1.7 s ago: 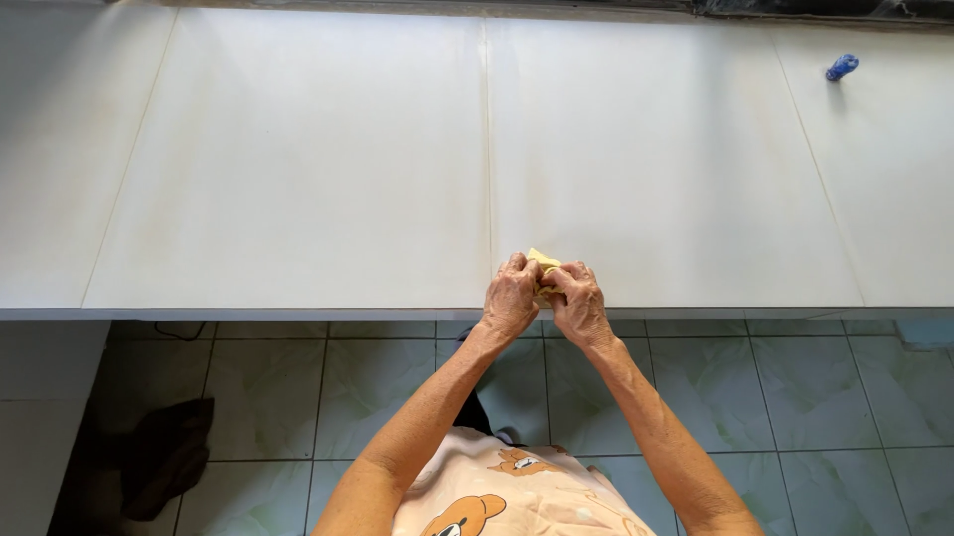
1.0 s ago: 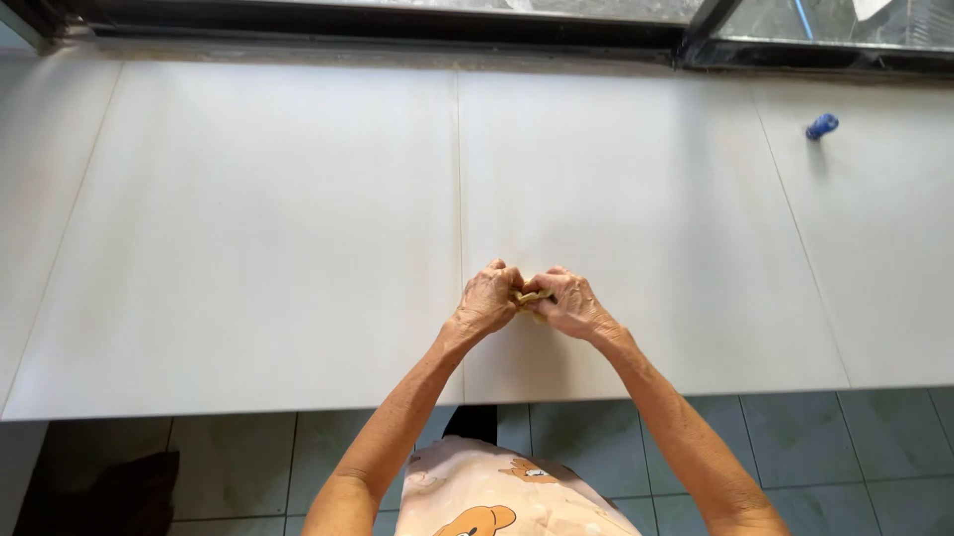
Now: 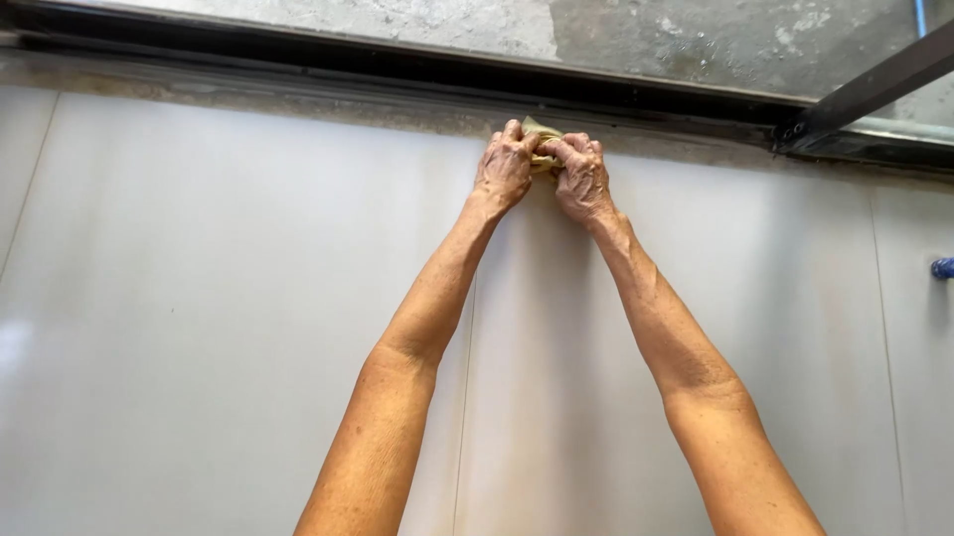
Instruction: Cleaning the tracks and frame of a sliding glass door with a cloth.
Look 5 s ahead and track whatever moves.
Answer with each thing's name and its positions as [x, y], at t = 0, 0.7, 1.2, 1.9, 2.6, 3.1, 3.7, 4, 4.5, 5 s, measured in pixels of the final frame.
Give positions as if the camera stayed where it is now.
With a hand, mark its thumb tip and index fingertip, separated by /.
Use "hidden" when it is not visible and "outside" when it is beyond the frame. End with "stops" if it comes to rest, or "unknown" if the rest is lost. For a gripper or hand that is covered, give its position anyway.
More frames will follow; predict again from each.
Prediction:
yellow cloth: [541, 147] [557, 347] [587, 522] [623, 528] [529, 164] [521, 168] [536, 367] [551, 465] outside outside
left hand: [524, 162]/[536, 143] [538, 367]/[559, 339] outside/[579, 525] [597, 519]/[614, 500] [501, 173]/[519, 151] [513, 177]/[513, 163] [534, 383]/[544, 363] [540, 490]/[550, 459] outside outside/[576, 523]
right hand: [559, 168]/[539, 147] [583, 372]/[565, 358] outside/[594, 535] outside/[621, 516] [539, 182]/[523, 159] [530, 183]/[524, 170] [550, 383]/[541, 366] [564, 492]/[558, 474] outside outside

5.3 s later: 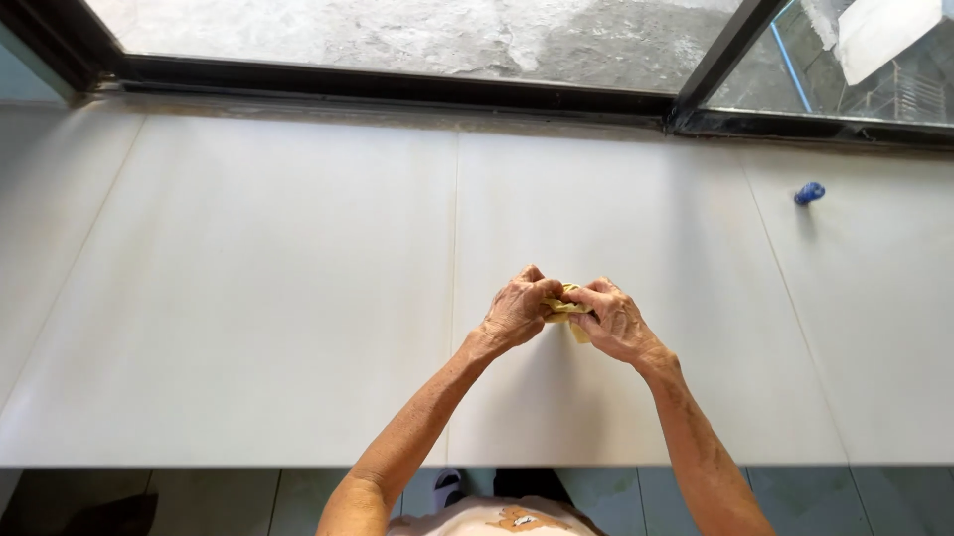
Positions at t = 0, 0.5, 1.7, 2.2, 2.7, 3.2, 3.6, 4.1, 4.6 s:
yellow cloth: [568, 308] [549, 147] [581, 291] [595, 363] [592, 463] [610, 295] [593, 218] [571, 141] [578, 224]
left hand: [553, 309]/[561, 291] [530, 157]/[543, 135] [555, 313]/[559, 291] [572, 394]/[574, 367] [563, 483]/[571, 466] [591, 308]/[607, 282] [578, 220]/[589, 207] [554, 156]/[560, 139] [561, 245]/[567, 228]
right hand: [574, 316]/[565, 297] [556, 155]/[547, 139] [586, 310]/[577, 300] [605, 390]/[592, 376] [608, 491]/[598, 477] [618, 312]/[611, 291] [601, 226]/[593, 213] [574, 156]/[569, 141] [587, 240]/[577, 232]

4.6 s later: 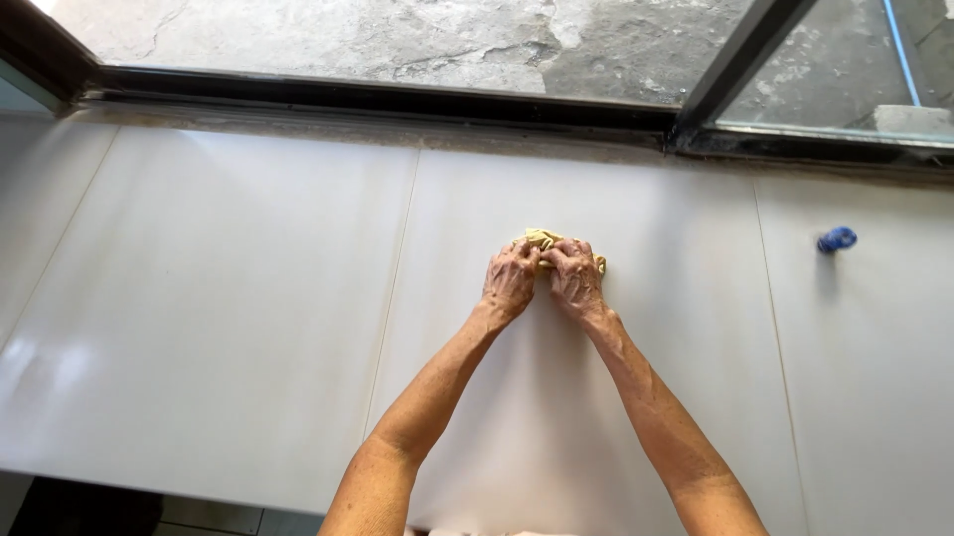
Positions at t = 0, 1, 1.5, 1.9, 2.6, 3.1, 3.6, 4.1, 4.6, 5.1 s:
yellow cloth: [546, 249] [570, 498] [595, 402] [641, 238] [726, 171] [616, 155] [437, 136] [419, 140] [620, 139] [656, 144]
left hand: [526, 271]/[534, 251] [546, 534]/[561, 505] [567, 420]/[592, 399] [618, 255]/[641, 228] [709, 184]/[704, 183] [593, 164]/[592, 159] [413, 153]/[415, 143] [418, 160]/[420, 149] [612, 157]/[614, 152] [638, 159]/[639, 156]
right hand: [554, 267]/[544, 257] [585, 529]/[571, 513] [610, 423]/[595, 402] [645, 258]/[639, 238] [719, 187]/[718, 175] [609, 163]/[602, 152] [432, 150]/[426, 136] [441, 164]/[421, 148] [630, 160]/[622, 149] [645, 165]/[650, 153]

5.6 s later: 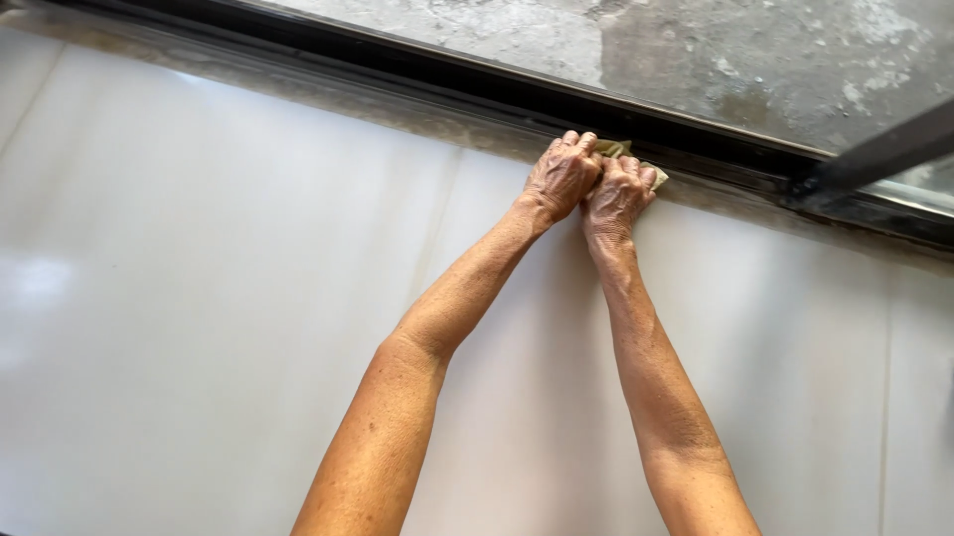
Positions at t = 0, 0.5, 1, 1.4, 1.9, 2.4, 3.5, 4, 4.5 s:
yellow cloth: [616, 155] [402, 111] [431, 121] [567, 147] [728, 166] [785, 204] [737, 295] [765, 420] [735, 388]
left hand: [582, 172]/[586, 166] [379, 133]/[380, 120] [428, 156]/[429, 129] [553, 170]/[561, 151] [714, 182]/[718, 174] [755, 194]/[753, 198] [719, 316]/[728, 310] [748, 369]/[735, 364] [714, 379]/[710, 357]
right hand: [588, 182]/[603, 163] [406, 139]/[396, 119] [455, 159]/[432, 132] [582, 182]/[568, 153] [745, 199]/[735, 173] [803, 215]/[781, 202] [756, 328]/[738, 309] [793, 408]/[777, 371] [737, 418]/[738, 386]

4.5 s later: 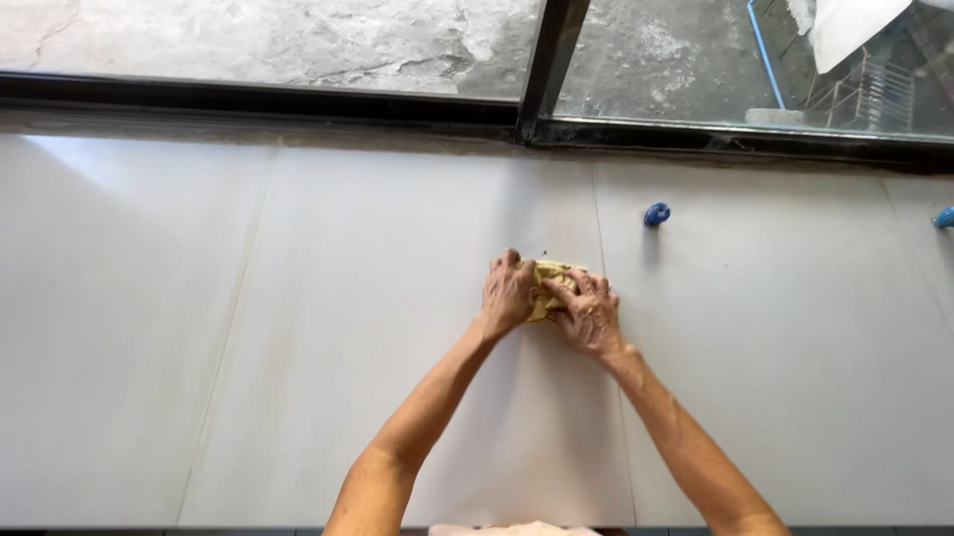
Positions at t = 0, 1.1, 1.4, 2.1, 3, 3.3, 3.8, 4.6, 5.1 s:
yellow cloth: [550, 289] [549, 186] [548, 260] [544, 145] [548, 361] [555, 312] [565, 239] [553, 305] [550, 458]
left hand: [536, 287]/[530, 271] [547, 187]/[546, 167] [548, 260]/[550, 250] [538, 143]/[543, 130] [543, 369]/[548, 347] [558, 309]/[559, 299] [572, 234]/[569, 221] [554, 308]/[553, 291] [539, 458]/[545, 441]
right hand: [556, 312]/[548, 284] [558, 179]/[550, 168] [573, 254]/[552, 246] [564, 146]/[546, 127] [572, 359]/[553, 344] [572, 311]/[564, 297] [579, 228]/[567, 219] [573, 302]/[556, 290] [573, 456]/[556, 438]

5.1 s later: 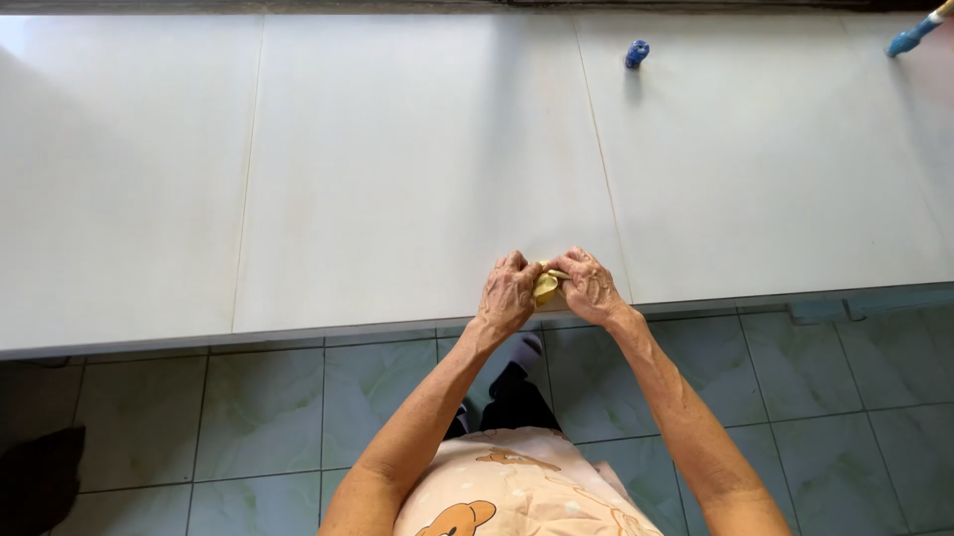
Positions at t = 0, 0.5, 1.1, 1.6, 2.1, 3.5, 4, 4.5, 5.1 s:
yellow cloth: [547, 283] [565, 322] [575, 293] [603, 299] [596, 229] [581, 48] [583, 164] [609, 292] [602, 289]
left hand: [536, 282]/[542, 268] [561, 323]/[562, 314] [570, 294]/[571, 278] [605, 305]/[599, 278] [586, 237]/[585, 217] [570, 46]/[572, 37] [575, 162]/[577, 151] [599, 289]/[604, 274] [597, 297]/[596, 281]
right hand: [568, 280]/[552, 267] [590, 321]/[573, 311] [595, 288]/[578, 276] [618, 302]/[603, 281] [601, 235]/[599, 220] [589, 50]/[586, 33] [602, 162]/[589, 148] [630, 289]/[614, 273] [614, 291]/[606, 275]

